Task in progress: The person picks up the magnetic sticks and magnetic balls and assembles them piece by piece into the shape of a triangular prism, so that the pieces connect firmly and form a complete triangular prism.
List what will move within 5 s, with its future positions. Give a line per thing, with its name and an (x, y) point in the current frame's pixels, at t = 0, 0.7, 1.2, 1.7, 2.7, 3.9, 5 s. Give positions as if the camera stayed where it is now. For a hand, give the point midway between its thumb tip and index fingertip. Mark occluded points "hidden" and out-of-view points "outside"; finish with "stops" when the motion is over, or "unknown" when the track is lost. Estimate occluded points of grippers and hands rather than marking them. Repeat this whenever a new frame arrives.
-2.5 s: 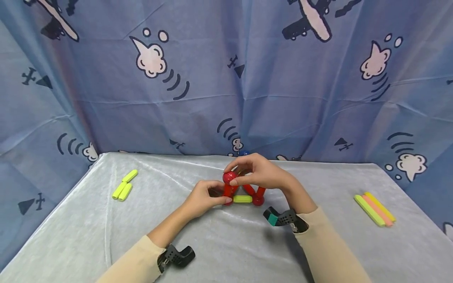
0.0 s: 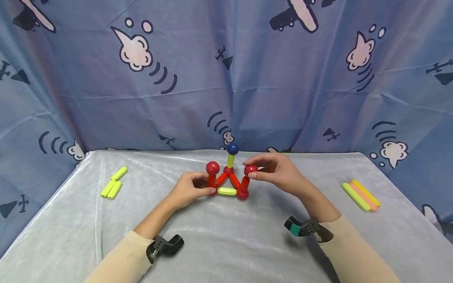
long lime green magnetic stick: (356, 197) (356, 197) (350, 196) (346, 195) (224, 160) (228, 181) (232, 182)
right hand: (255, 170) (312, 158) unknown

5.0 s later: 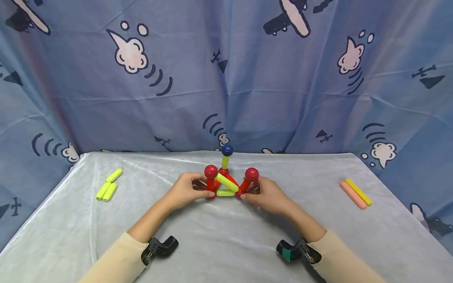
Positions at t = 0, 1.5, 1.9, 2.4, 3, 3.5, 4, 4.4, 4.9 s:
red magnetic ball: (211, 171) (242, 176) (248, 170) (248, 170) (248, 170) (248, 170) (248, 170) hidden hidden
red magnetic ball: (252, 175) (237, 148) (230, 146) stops
long lime green magnetic stick: (227, 182) (234, 179) (236, 169) stops
long peach magnetic stick: (353, 195) (353, 195) (353, 195) (355, 196) (345, 194) (291, 174) (237, 155) (229, 167) (232, 177)
left hand: (221, 190) (220, 181) (222, 186) (221, 186) (222, 186) (222, 179) (218, 164) stops
right hand: (250, 190) (245, 195) (268, 184) (351, 184) (343, 188) (291, 167) (237, 150) (227, 162) (230, 173)

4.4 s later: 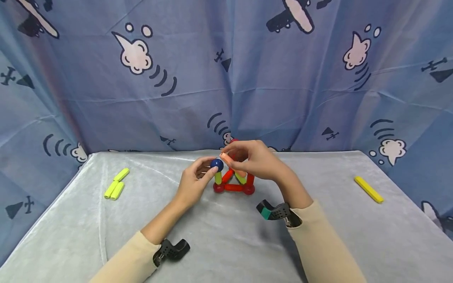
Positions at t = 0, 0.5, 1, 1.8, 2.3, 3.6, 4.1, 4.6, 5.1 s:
magnetic stick and ball structure: (233, 177) (233, 177) (232, 178) (236, 175) (236, 174) (237, 176) (240, 172) stops
red magnetic ball: hidden hidden hidden (254, 167) (255, 165) (248, 150) (246, 146) (243, 143) (243, 143)
red magnetic ball: (234, 145) (234, 145) (234, 145) (234, 145) (229, 145) (220, 162) (225, 159) stops
long peach magnetic stick: (233, 165) (237, 176) (234, 177) (236, 178) (239, 178) hidden (247, 167) stops
left hand: (225, 164) (224, 163) (225, 163) (231, 183) (233, 190) (228, 162) (235, 159) stops
right hand: (231, 161) (234, 171) (233, 174) (257, 170) (259, 185) (255, 176) (260, 169) (270, 161) (333, 159)

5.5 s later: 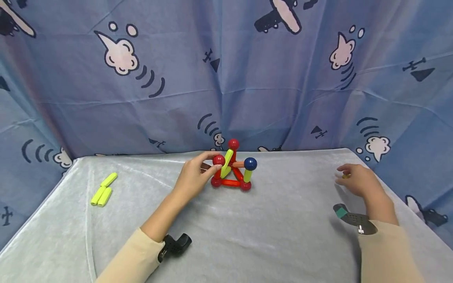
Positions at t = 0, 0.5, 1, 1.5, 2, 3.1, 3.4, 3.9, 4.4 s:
long yellow magnetic stick: (347, 176) (350, 177) (337, 164) (303, 147) (250, 136) (234, 166) (233, 169) stops
right hand: (344, 175) (358, 176) (341, 161) (303, 135) (249, 124) (233, 160) (234, 163) stops

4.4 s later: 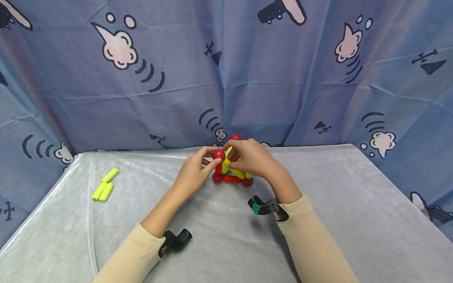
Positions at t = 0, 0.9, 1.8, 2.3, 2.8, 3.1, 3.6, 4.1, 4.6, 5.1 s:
long peach magnetic stick: hidden (241, 161) (237, 162) (237, 162) (237, 162) (237, 162) (237, 162) (237, 162) (236, 165) (235, 169)
short lime green magnetic stick: (98, 191) (98, 191) (98, 191) (108, 178) (116, 166) (137, 148) (217, 142) (231, 153) (235, 161) (234, 161)
left hand: (228, 155) (227, 175) (190, 181) (119, 172) (128, 165) (151, 147) (227, 145) (242, 155) (246, 163) (232, 163)
right hand: (234, 159) (252, 180) (251, 178) (253, 173) (254, 172) (254, 173) (254, 173) (254, 174) (254, 173) (250, 176)

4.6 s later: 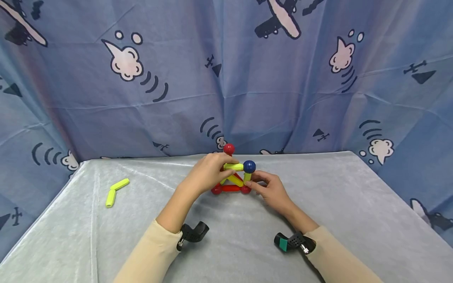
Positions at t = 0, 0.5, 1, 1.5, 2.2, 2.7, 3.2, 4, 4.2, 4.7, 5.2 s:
magnetic stick and ball structure: (232, 175) (231, 175) (223, 176) (229, 177) stops
red magnetic ball: (229, 149) (229, 149) (238, 157) (245, 161) (248, 170) stops
red magnetic ball: (217, 167) (217, 167) (209, 157) (216, 153) (229, 152) stops
long lime green magnetic stick: (225, 161) (225, 161) (227, 164) (232, 166) (235, 171) stops
long peach magnetic stick: (236, 171) (234, 175) (233, 178) (235, 181) (232, 183) stops
long yellow magnetic stick: (235, 180) (235, 180) (216, 179) (217, 179) (220, 180) (219, 179) (219, 179) (219, 179) (219, 179) (219, 179) hidden
short lime green magnetic stick: (234, 167) (233, 167) (216, 167) (219, 165) (221, 162) (221, 161) (221, 161) (221, 161) (221, 161) (221, 161) hidden
short lime green magnetic stick: (110, 198) (110, 198) (110, 198) (110, 198) (110, 198) (110, 199) (111, 200) (135, 174) (138, 167) (167, 155) (228, 156)
left hand: (244, 169) (232, 169) (218, 156) (225, 151) (230, 160) (184, 164) (123, 188) (146, 174) (149, 167) (180, 156) (237, 159)
right hand: (253, 179) (249, 181) (243, 191) (247, 179) (246, 187) stops

